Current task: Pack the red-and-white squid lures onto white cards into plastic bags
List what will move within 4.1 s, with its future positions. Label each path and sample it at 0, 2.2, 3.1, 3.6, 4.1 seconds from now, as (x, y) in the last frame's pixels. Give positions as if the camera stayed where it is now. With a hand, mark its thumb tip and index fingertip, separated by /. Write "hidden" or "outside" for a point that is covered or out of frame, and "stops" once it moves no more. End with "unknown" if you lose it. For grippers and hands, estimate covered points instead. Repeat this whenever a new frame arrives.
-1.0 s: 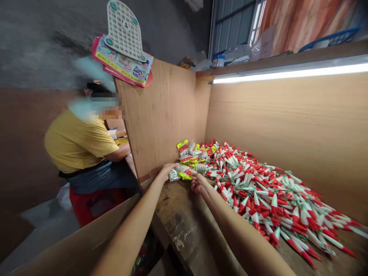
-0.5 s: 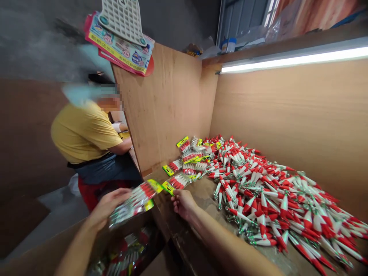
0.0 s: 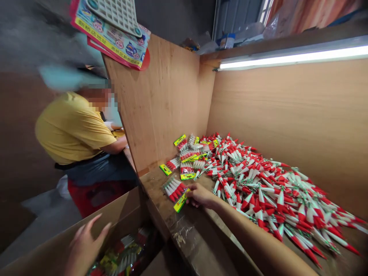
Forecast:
bagged lure pack with yellow header: (170, 166) (171, 166) (126, 194) outside hidden
bagged lure packs with yellow headers: (183, 146) hidden (180, 162) (173, 156) hidden
left hand: (111, 223)/(104, 217) (171, 172)/(169, 165) (115, 195)/(117, 195) outside (75, 272)/(69, 263)

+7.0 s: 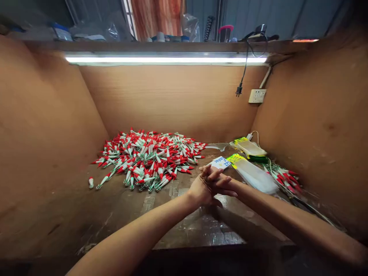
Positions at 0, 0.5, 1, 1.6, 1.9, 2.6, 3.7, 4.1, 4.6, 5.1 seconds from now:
white card sleeve with blue lettering: (219, 164) (214, 158) (199, 177) (193, 184) (193, 186) (192, 187) (195, 189) (193, 181) (194, 186) (196, 178)
red-and-white squid lure: hidden hidden hidden hidden hidden hidden (198, 160) (209, 172) (203, 197) (201, 189)
red-and-white squid lure: hidden hidden hidden hidden hidden hidden (191, 169) (213, 179) (232, 185) (223, 190)
left hand: (221, 206)/(235, 193) (199, 185)/(204, 169) (198, 193)/(197, 168) (192, 199)/(196, 180) (193, 200)/(196, 181) (192, 202)/(196, 182) (193, 208)/(198, 183) (191, 199)/(193, 176) (194, 206)/(198, 181) (191, 194)/(195, 172)
right hand: (199, 192)/(195, 175) (215, 162)/(214, 161) (205, 176)/(204, 177) (207, 178)/(206, 179) (205, 180)/(205, 184) (194, 176)/(194, 176) (202, 161)/(206, 167) (214, 168)/(219, 174) (204, 197)/(205, 198) (224, 192)/(227, 188)

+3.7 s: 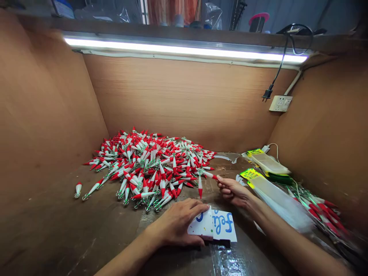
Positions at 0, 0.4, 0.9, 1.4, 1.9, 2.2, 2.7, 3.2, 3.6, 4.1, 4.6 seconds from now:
white card sleeve with blue lettering: (212, 225) (207, 210) (209, 218) (213, 208) (212, 210) (211, 208) (207, 207) (205, 210) (206, 214) stops
red-and-white squid lure: (209, 175) (224, 192) (216, 229) (216, 219) (214, 222) (214, 219) (213, 219) hidden hidden hidden hidden
red-and-white squid lure: (200, 186) (229, 203) (257, 217) (243, 222) (244, 214) (242, 190) (216, 207) (213, 214) hidden hidden hidden
red-and-white squid lure: hidden hidden hidden hidden hidden hidden hidden hidden hidden (194, 165) (210, 166)
left hand: (205, 250)/(211, 210) (201, 232)/(204, 198) (204, 243)/(211, 205) (201, 223)/(208, 194) (200, 224)/(208, 195) (201, 225)/(207, 192) (200, 222)/(206, 191) (203, 228)/(208, 196) (202, 234)/(207, 197) (203, 235)/(207, 200) (199, 233)/(205, 197)
right hand: (216, 177)/(219, 185) (232, 189)/(237, 197) (218, 229)/(219, 231) (244, 224)/(246, 217) (252, 218)/(246, 214) (242, 192)/(236, 183) (221, 208)/(212, 202) (216, 216)/(211, 219) (199, 163)/(200, 166) (194, 167)/(196, 168) (209, 168)/(208, 171)

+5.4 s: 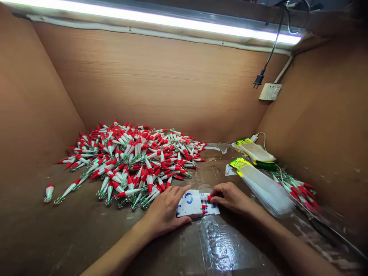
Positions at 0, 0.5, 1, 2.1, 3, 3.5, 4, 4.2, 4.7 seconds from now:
white card sleeve with blue lettering: (196, 204) (192, 207) (189, 215) (202, 206) (194, 212) (188, 217) (186, 219) (188, 218) (193, 216)
red-and-white squid lure: hidden hidden (161, 159) (216, 189) hidden hidden hidden hidden hidden
red-and-white squid lure: hidden hidden hidden hidden hidden (152, 149) (184, 136) (204, 147) (206, 160)
red-and-white squid lure: hidden hidden hidden hidden hidden hidden (178, 141) (200, 153) (203, 173)
left hand: (188, 219)/(192, 187) (190, 225)/(193, 189) (191, 230)/(192, 188) (187, 221)/(193, 187) (190, 229)/(194, 190) (190, 234)/(192, 191) (190, 235)/(192, 192) (190, 232)/(193, 193) (189, 229)/(193, 192)
right hand: (213, 198)/(212, 199) (206, 199)/(202, 202) (158, 162)/(168, 171) (224, 190)/(220, 192) (201, 174)/(198, 175) (154, 158)/(157, 159) (187, 138)/(188, 137) (206, 148)/(207, 147) (211, 165)/(209, 162)

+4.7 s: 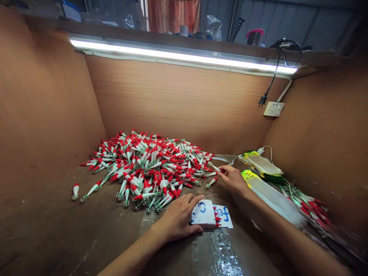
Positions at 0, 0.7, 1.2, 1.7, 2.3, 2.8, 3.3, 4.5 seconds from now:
white card sleeve with blue lettering: (210, 215) (218, 209) (221, 211) (223, 214) (221, 214) (221, 214) (221, 214) (226, 225)
red-and-white squid lure: (215, 169) (218, 206) hidden hidden hidden hidden hidden hidden
clear plastic bag with yellow header: hidden hidden (263, 186) (264, 193) (193, 216) (192, 212) (194, 211) (184, 216)
left hand: (201, 234)/(205, 199) (203, 229)/(208, 204) (206, 229)/(209, 204) (208, 226)/(209, 196) (197, 197)/(198, 186) (201, 197)/(199, 210) (202, 202)/(197, 206) (195, 194)/(191, 205)
right hand: (221, 174)/(218, 172) (218, 204)/(215, 206) (255, 187)/(255, 188) (262, 185)/(261, 184) (206, 209)/(200, 206) (213, 197)/(209, 188) (216, 192)/(213, 199) (235, 244)/(207, 220)

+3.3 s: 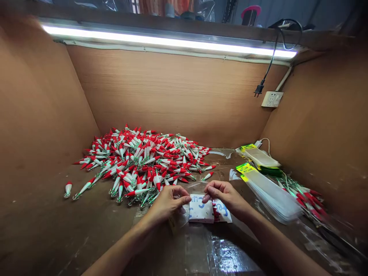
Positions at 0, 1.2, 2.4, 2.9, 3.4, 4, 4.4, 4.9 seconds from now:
white card sleeve with blue lettering: (209, 210) (211, 222) (213, 217) (209, 215) (203, 217) (211, 213) (212, 214) (208, 215)
clear plastic bag with yellow header: (185, 207) (175, 212) (174, 232) (176, 231) (163, 222) (161, 224) (168, 224) (171, 224)
left hand: (194, 197)/(189, 201) (186, 189)/(183, 201) (190, 217)/(188, 216) (191, 219)/(195, 202) (195, 208)/(195, 210) (196, 234)/(194, 229) (201, 223)/(202, 226) (212, 239)/(206, 228)
right hand: (207, 187)/(205, 193) (226, 237)/(198, 215) (241, 227)/(217, 199) (234, 229)/(212, 195) (225, 232)/(206, 196) (222, 237)/(206, 198) (225, 238)/(209, 199) (219, 241)/(203, 217)

